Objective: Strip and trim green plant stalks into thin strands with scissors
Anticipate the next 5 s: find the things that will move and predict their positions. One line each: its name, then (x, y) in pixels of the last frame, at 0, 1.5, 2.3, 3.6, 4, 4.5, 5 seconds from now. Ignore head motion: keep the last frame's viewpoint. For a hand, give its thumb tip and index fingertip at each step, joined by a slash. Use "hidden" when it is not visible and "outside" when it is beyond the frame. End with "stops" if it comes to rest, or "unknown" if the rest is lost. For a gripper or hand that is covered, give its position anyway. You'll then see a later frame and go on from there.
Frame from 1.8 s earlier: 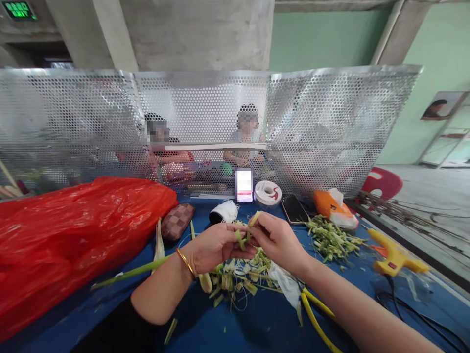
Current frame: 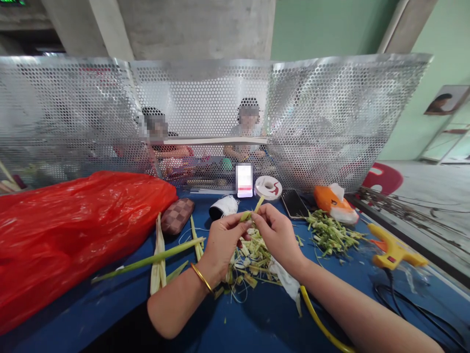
small folded green leaf strip: (248, 216) (247, 216) (250, 226) (251, 229) (235, 212) (234, 210) (234, 206)
left hand: (253, 222)/(255, 214) (248, 222)/(252, 215) (254, 236)/(259, 244) (259, 242)/(256, 243) (245, 221)/(244, 218) (244, 217)/(240, 211) (242, 209)/(240, 209)
right hand: (253, 214)/(258, 222) (252, 221)/(258, 231) (255, 220)/(257, 229) (263, 205)/(263, 207) (244, 229)/(253, 242) (248, 232)/(258, 245) (237, 233)/(241, 238)

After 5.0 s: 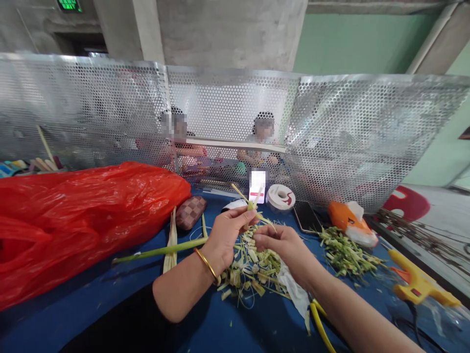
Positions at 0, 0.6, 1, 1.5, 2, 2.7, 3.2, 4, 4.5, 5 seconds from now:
small folded green leaf strip: (253, 209) (254, 215) (251, 217) (268, 230) (270, 237) (263, 221) (257, 216) (263, 221) (262, 223) (267, 229)
left hand: (260, 212)/(258, 212) (265, 215)/(261, 212) (260, 210)/(256, 207) (276, 223)/(277, 233) (280, 242)/(278, 250) (268, 221)/(269, 213) (263, 215)/(262, 212) (271, 225)/(266, 231) (266, 222)/(262, 230) (272, 228)/(272, 239)
right hand: (254, 235)/(256, 241) (253, 241)/(257, 251) (254, 252)/(262, 261) (274, 218)/(274, 229) (273, 220)/(276, 229) (263, 231)/(271, 248) (268, 226)/(270, 234) (273, 232)/(281, 247) (270, 231)/(276, 245) (272, 219)/(276, 232)

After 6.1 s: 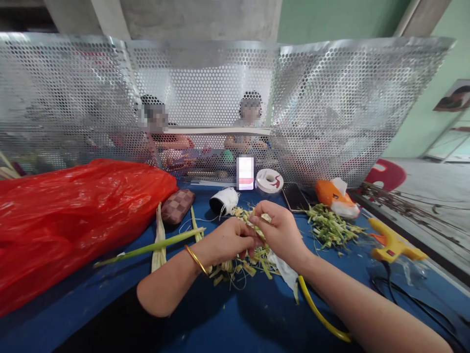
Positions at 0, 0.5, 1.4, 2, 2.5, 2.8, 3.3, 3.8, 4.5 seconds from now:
small folded green leaf strip: (255, 227) (257, 231) (240, 204) (244, 209) (248, 198) (243, 210) (240, 208) (238, 205) (246, 212)
left hand: (260, 244)/(257, 257) (260, 222)/(263, 235) (244, 203)/(247, 197) (250, 211)/(250, 203) (220, 185)/(245, 193) (245, 206)/(247, 204) (243, 201)/(246, 201) (243, 203)/(242, 201) (248, 211)/(249, 210)
right hand: (253, 217)/(259, 224) (262, 202)/(260, 205) (259, 207)/(257, 209) (242, 225)/(248, 242) (254, 213)/(258, 229) (253, 220)/(263, 231) (253, 217)/(260, 233) (257, 209)/(260, 225) (253, 212)/(255, 222)

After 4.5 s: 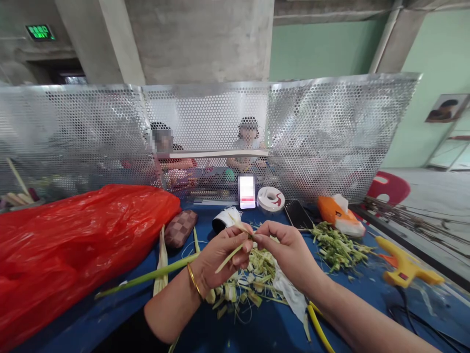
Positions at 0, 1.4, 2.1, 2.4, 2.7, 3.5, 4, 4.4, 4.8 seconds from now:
small folded green leaf strip: (248, 235) (252, 231) (248, 228) (247, 227) (248, 231) (261, 251) (260, 254) (262, 259) (254, 238)
left hand: (251, 234)/(251, 232) (253, 233)/(252, 228) (245, 231)/(247, 225) (249, 230)/(249, 225) (252, 228)/(250, 226) (261, 248)/(263, 252) (272, 260)/(266, 275) (270, 275)/(272, 287) (254, 229)/(262, 240)
right hand: (255, 235)/(258, 245) (258, 231)/(257, 239) (258, 231)/(252, 237) (253, 230)/(249, 236) (254, 233)/(252, 241) (260, 230)/(263, 240) (257, 236)/(257, 242) (255, 241)/(260, 254) (273, 215)/(268, 218)

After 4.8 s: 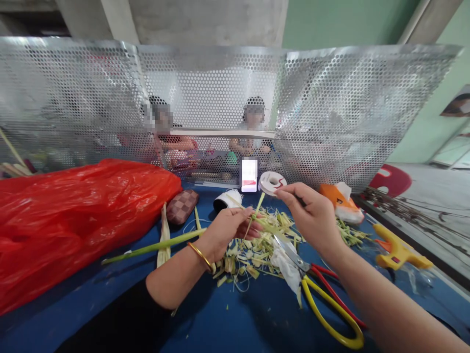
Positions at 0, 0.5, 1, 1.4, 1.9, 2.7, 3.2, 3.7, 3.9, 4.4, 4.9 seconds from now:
small folded green leaf strip: (256, 217) (251, 212) (253, 210) (254, 212) (258, 218) (260, 230) (247, 215) (242, 209) (241, 209) (249, 216) (252, 216)
left hand: (256, 209)/(263, 219) (252, 210)/(253, 210) (253, 208)/(254, 205) (256, 217)/(255, 206) (260, 235)/(273, 219) (269, 238)/(272, 247) (254, 213)/(256, 218) (244, 209)/(247, 203) (243, 209)/(247, 204) (253, 218)/(254, 211) (254, 218)/(257, 214)
right hand: (277, 196)/(272, 199) (259, 223)/(269, 236) (267, 210)/(264, 218) (269, 213)/(269, 223) (270, 213)/(276, 225) (260, 215)/(261, 217) (250, 236)/(244, 234) (252, 234)/(244, 230) (250, 234)/(244, 233) (242, 246)/(237, 246) (256, 213)/(263, 220)

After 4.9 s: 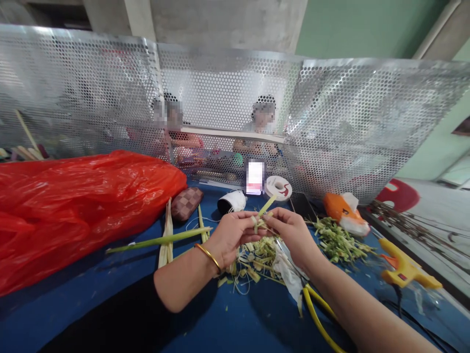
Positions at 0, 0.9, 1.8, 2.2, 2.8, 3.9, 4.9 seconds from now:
left hand: (260, 220)/(263, 216) (254, 217)/(253, 212) (261, 220)/(268, 212) (263, 218)/(263, 207) (262, 214)/(262, 209) (262, 221)/(262, 216) (263, 226)/(269, 219)
right hand: (263, 215)/(269, 224) (269, 222)/(260, 224) (267, 218)/(270, 224) (266, 215)/(270, 219) (270, 212)/(268, 218) (265, 215)/(268, 221) (269, 224)/(269, 218)

